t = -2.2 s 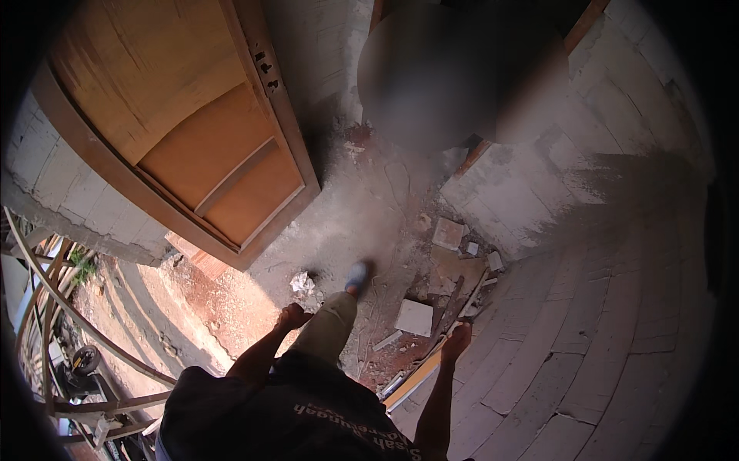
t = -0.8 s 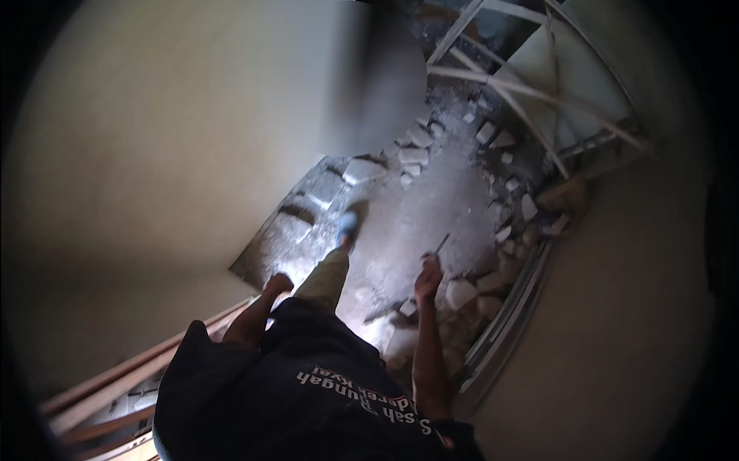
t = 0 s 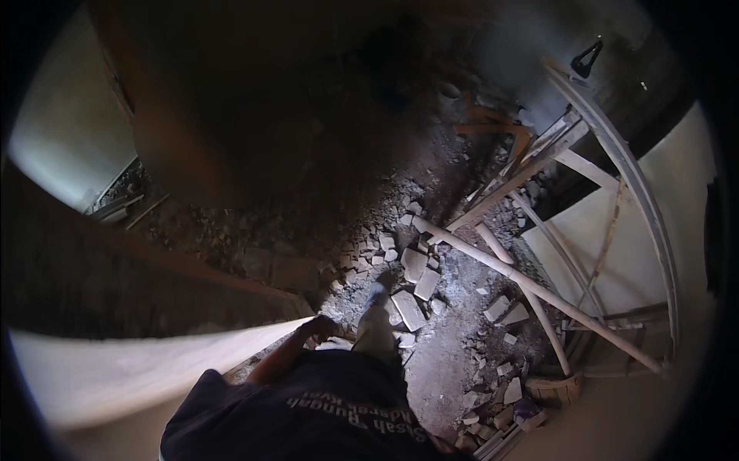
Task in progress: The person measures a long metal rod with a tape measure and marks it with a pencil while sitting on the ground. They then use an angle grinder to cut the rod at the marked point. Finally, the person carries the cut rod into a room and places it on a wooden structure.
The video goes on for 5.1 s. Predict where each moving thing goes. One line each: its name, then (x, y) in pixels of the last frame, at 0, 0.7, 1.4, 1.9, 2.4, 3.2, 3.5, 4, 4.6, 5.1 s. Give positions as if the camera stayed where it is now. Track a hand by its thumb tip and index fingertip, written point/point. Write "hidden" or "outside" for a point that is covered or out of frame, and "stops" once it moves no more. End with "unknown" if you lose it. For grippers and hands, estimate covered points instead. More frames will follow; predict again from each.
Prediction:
thin metal rod: hidden hidden (435, 68) (439, 57) (445, 51) (455, 23) (457, 14) (449, 3) stops
tape measure: hidden hidden (410, 72) (430, 52) (454, 51) (458, 25) (462, 18) (453, 5) stops
left hand: (337, 327)/(335, 329) (375, 142)/(373, 138) (415, 69)/(411, 74) (434, 50)/(431, 54) (444, 43)/(442, 47) (456, 21)/(456, 25) (459, 13)/(459, 16) (451, 2)/(451, 4) stops
right hand: (398, 371)/(396, 370) (430, 70)/(424, 77) (466, 58)/(460, 58) (484, 59)/(483, 62) (500, 75)/(501, 78) (515, 46)/(515, 47) (525, 19)/(526, 18) (525, 14)/(527, 12) stops

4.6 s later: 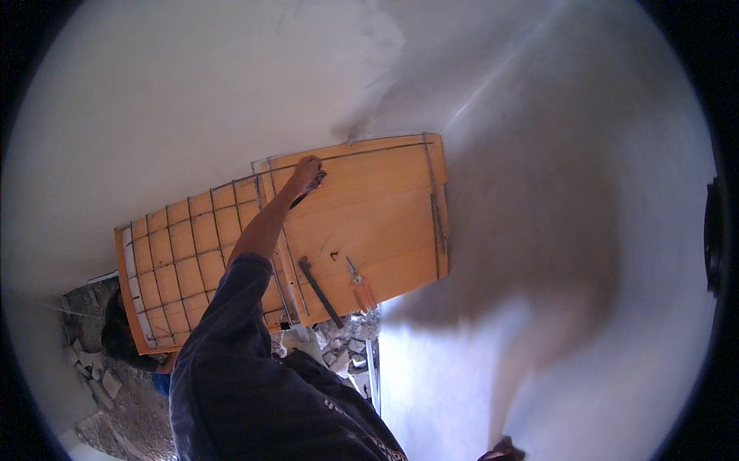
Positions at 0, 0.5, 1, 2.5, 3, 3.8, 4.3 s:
tape measure: (315, 177) (335, 178) (333, 181) (315, 340) (255, 263) (295, 253) (250, 234)
left hand: (323, 161)/(323, 167) (344, 164)/(341, 167) (344, 166)/(343, 176) (329, 347)/(324, 321) (262, 264)/(262, 263) (297, 252)/(298, 252) (256, 235)/(255, 234)
right hand: (512, 444)/outside (518, 438)/(533, 452) (523, 413)/(537, 421) (429, 333)/(426, 334) (445, 317)/(460, 302) (339, 233)/(337, 243) (349, 205)/(348, 213)

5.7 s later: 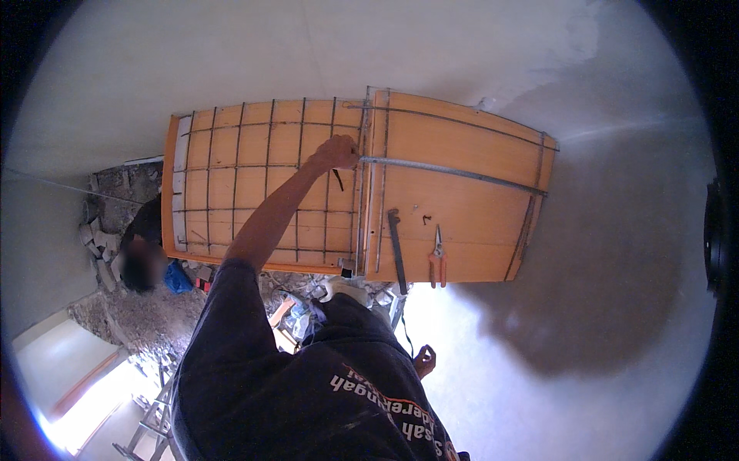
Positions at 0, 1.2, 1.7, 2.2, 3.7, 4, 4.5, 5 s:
tape measure: (350, 157) (325, 157) (335, 158) (317, 155) (307, 175) (302, 185) (296, 218) (292, 230)
left hand: (353, 158)/(351, 157) (328, 158)/(327, 158) (336, 161)/(334, 160) (321, 157)/(322, 157) (313, 179)/(313, 178) (308, 186)/(308, 185) (299, 225)/(301, 221) (299, 233)/(299, 229)
right hand: (425, 345)/(428, 344) (445, 167)/(441, 170) (443, 214)/(440, 222) (445, 297)/(445, 297) (430, 321)/(431, 325) (428, 329)/(426, 334) stops

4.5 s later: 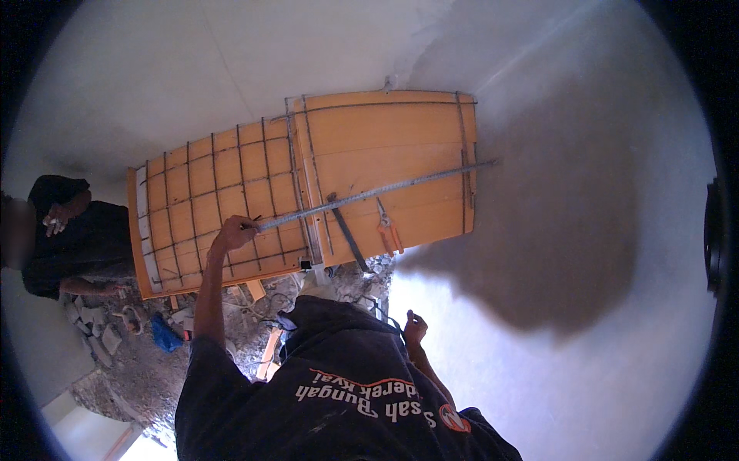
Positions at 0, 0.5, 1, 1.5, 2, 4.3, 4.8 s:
tape measure: (249, 228) (249, 241) (246, 251) (237, 257) (242, 259) (249, 252) (244, 258)
left hand: (254, 233)/(255, 230) (255, 242)/(256, 239) (252, 254)/(253, 251) (242, 259)/(243, 257) (247, 261)/(248, 258) (253, 253)/(252, 250) (249, 260)/(248, 258)

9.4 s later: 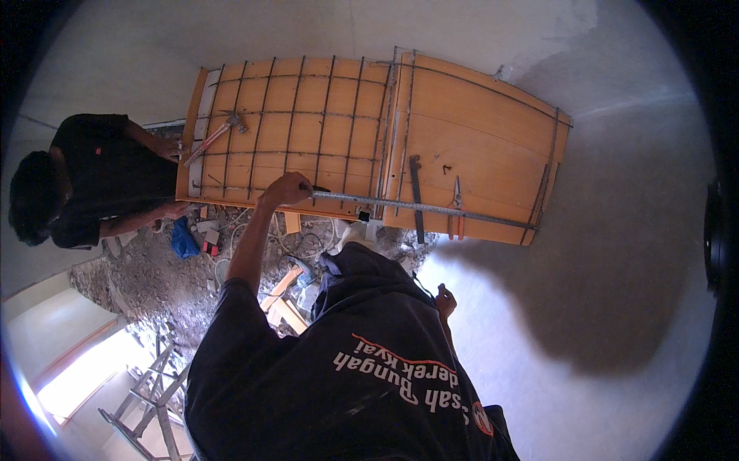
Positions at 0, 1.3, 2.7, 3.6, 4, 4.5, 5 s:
tape measure: (304, 190) (301, 191) (307, 189) (305, 190) (304, 192) (304, 186) (343, 202)
left hand: (308, 194)/(309, 193) (304, 196)/(305, 194) (310, 195)/(310, 191) (308, 195)/(309, 193) (309, 196)/(310, 192) (305, 193)/(300, 190) (347, 208)/(349, 207)

